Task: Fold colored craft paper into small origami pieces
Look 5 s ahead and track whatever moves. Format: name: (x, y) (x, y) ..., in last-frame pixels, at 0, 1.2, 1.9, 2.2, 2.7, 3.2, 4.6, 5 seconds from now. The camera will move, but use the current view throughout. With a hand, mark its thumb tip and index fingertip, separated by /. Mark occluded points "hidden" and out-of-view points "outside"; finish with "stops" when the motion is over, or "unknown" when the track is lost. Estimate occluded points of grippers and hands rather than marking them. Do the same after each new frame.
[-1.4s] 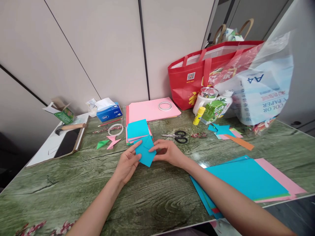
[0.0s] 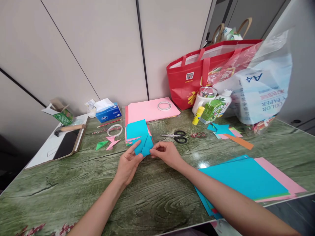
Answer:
left hand: (143, 154)/(141, 140) (141, 152)/(137, 140) (146, 157)/(142, 141) (147, 158)/(141, 140) (146, 157)/(142, 141) (148, 160)/(142, 140) (144, 156)/(141, 143) (146, 157)/(142, 143)
right hand: (149, 152)/(152, 153) (151, 153)/(152, 149) (150, 153)/(152, 149) (151, 152)/(152, 149) (151, 153)/(152, 150) (151, 152)/(152, 149) (151, 153)/(150, 146) (150, 152)/(153, 147)

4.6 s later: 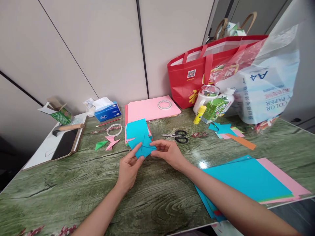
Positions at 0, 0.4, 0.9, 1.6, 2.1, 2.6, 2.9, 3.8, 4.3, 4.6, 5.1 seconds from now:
left hand: (145, 157)/(141, 143) (147, 158)/(142, 144) (146, 155)/(141, 149) (148, 155)/(148, 162) (147, 154)/(148, 162) (149, 157)/(149, 164) (148, 155)/(150, 161) (148, 158)/(149, 150) stops
right hand: (152, 155)/(151, 147) (151, 153)/(154, 148) (151, 153)/(153, 148) (154, 155)/(148, 146) (154, 153)/(149, 145) (154, 153)/(149, 145) (154, 155)/(148, 147) (154, 155)/(147, 147) (153, 155)/(149, 146) (155, 157)/(150, 146) (159, 158)/(151, 146)

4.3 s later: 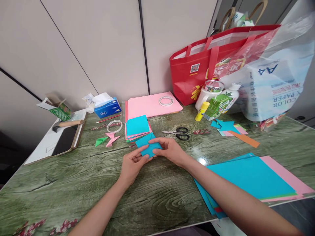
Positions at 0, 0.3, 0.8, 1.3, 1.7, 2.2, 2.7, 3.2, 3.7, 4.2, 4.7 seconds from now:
folded blue origami paper: (149, 146) (148, 145) (149, 145) (150, 146) (150, 145) (147, 144) (149, 144) (157, 165) (158, 171) (153, 172) (153, 163)
left hand: (150, 156)/(148, 146) (149, 156)/(147, 145) (149, 157)/(147, 145) (149, 158)/(148, 146) (151, 158)/(148, 145) (150, 155)/(136, 135) (149, 156)/(151, 150) (151, 158)/(146, 169) (154, 161)/(145, 174) (147, 161)/(144, 171) (149, 156)/(147, 167)
right hand: (153, 152)/(149, 143) (155, 154)/(150, 142) (159, 155)/(151, 142) (162, 155)/(152, 142) (159, 156)/(150, 141) (154, 155)/(149, 144) (151, 152)/(153, 136) (152, 151)/(149, 148) (153, 160)/(148, 156) (156, 154)/(152, 148) (153, 150)/(152, 143)

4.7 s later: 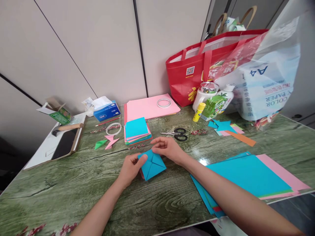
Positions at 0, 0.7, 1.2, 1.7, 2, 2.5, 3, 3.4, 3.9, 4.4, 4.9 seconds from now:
folded blue origami paper: (152, 165) (147, 153) (148, 145) (144, 145) (143, 146) (147, 146) stops
left hand: (148, 158)/(146, 168) (145, 153)/(148, 155) (145, 154)/(137, 138) (140, 152)/(140, 142) (140, 152)/(141, 143) (145, 156)/(147, 146) (146, 156)/(146, 145) (146, 157)/(146, 146) (144, 155)/(143, 144) stops
right hand: (152, 151)/(151, 145) (152, 155)/(151, 144) (152, 150)/(153, 141) (156, 149)/(150, 151) (149, 156)/(148, 155) (152, 149)/(153, 150) stops

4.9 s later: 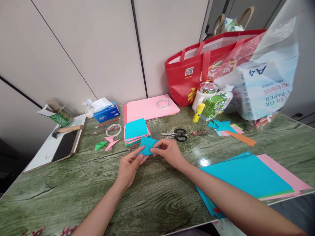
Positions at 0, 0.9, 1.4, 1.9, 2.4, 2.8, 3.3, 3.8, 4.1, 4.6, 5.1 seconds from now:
left hand: (144, 155)/(144, 146) (143, 156)/(144, 146) (144, 157)/(145, 148) (141, 154)/(144, 148) (141, 155)/(144, 148) (145, 157)/(146, 149) (143, 155)/(144, 148) (143, 154)/(144, 148) (142, 154)/(142, 149) (144, 156)/(145, 149) (145, 156)/(145, 156)
right hand: (151, 150)/(155, 150) (150, 154)/(155, 152) (151, 153)/(155, 153) (150, 157)/(152, 153) (151, 156)/(152, 157) (151, 154)/(153, 157) (151, 152)/(156, 148) (151, 151)/(156, 147) (151, 151)/(158, 142) (150, 157)/(152, 145) (152, 155)/(151, 151)

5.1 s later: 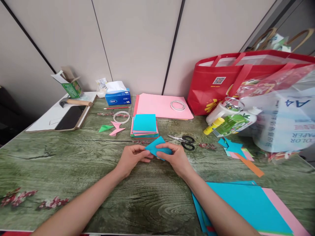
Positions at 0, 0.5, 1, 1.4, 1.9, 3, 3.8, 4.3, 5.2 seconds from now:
folded blue origami paper: (158, 147) (158, 147) (156, 149) (155, 149) (155, 150) (151, 157) (148, 161) (148, 157) (147, 144)
left hand: (151, 152)/(150, 152) (152, 153)/(152, 154) (154, 156)/(155, 158) (154, 156)/(153, 158) (152, 153)/(152, 155) (152, 152)/(151, 154) (152, 156)/(148, 157) (150, 150)/(150, 143) (150, 151)/(147, 155)
right hand: (157, 153)/(157, 149) (158, 154)/(157, 148) (156, 158)/(154, 152) (157, 159)/(156, 151) (161, 160)/(155, 148) (157, 151)/(159, 150) (158, 163)/(155, 157) (158, 159)/(157, 155) (157, 153)/(158, 150)

